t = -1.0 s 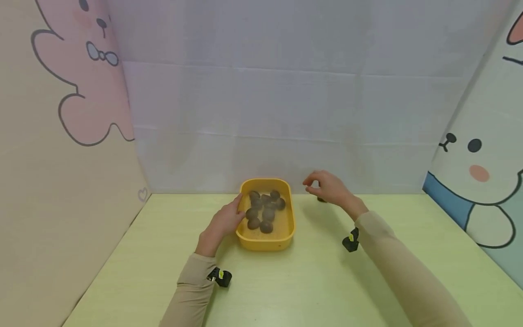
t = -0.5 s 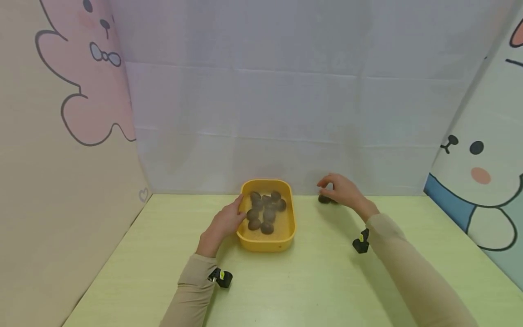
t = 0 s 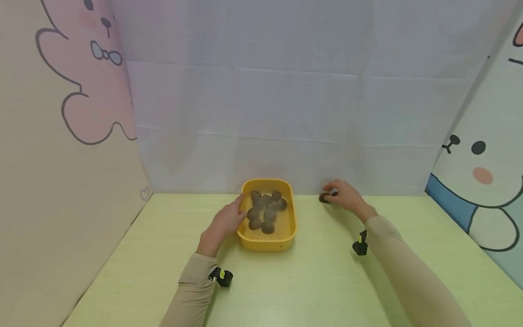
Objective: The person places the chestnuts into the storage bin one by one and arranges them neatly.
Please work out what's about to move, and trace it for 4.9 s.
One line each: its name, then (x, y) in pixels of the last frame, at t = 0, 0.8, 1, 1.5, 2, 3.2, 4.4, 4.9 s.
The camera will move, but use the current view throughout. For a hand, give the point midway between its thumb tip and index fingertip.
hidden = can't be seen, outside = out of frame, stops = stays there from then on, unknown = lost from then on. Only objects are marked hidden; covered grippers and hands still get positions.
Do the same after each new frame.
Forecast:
dark brown chestnut: (324, 198) (323, 198) (323, 196) (317, 190) (308, 190) (281, 207) (281, 217) (281, 217)
right hand: (324, 194) (323, 198) (322, 197) (316, 192) (307, 192) (279, 209) (307, 197) (323, 195)

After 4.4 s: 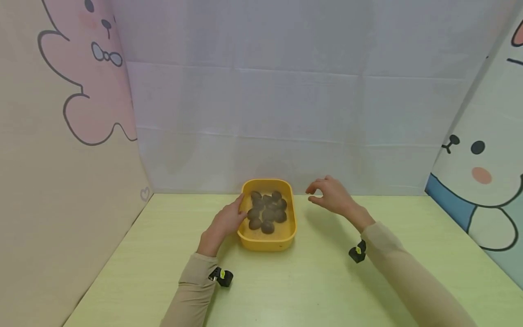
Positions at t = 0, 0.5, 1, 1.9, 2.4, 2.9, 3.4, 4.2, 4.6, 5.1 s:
dark brown chestnut: (335, 195) (335, 195) (337, 196) (337, 197) (332, 196) (321, 195) (310, 197) (288, 209) (282, 220) (283, 224)
right hand: (306, 197) (322, 195) (335, 195) (336, 197) (331, 198) (320, 198) (310, 200) (287, 211) (281, 223) (281, 222)

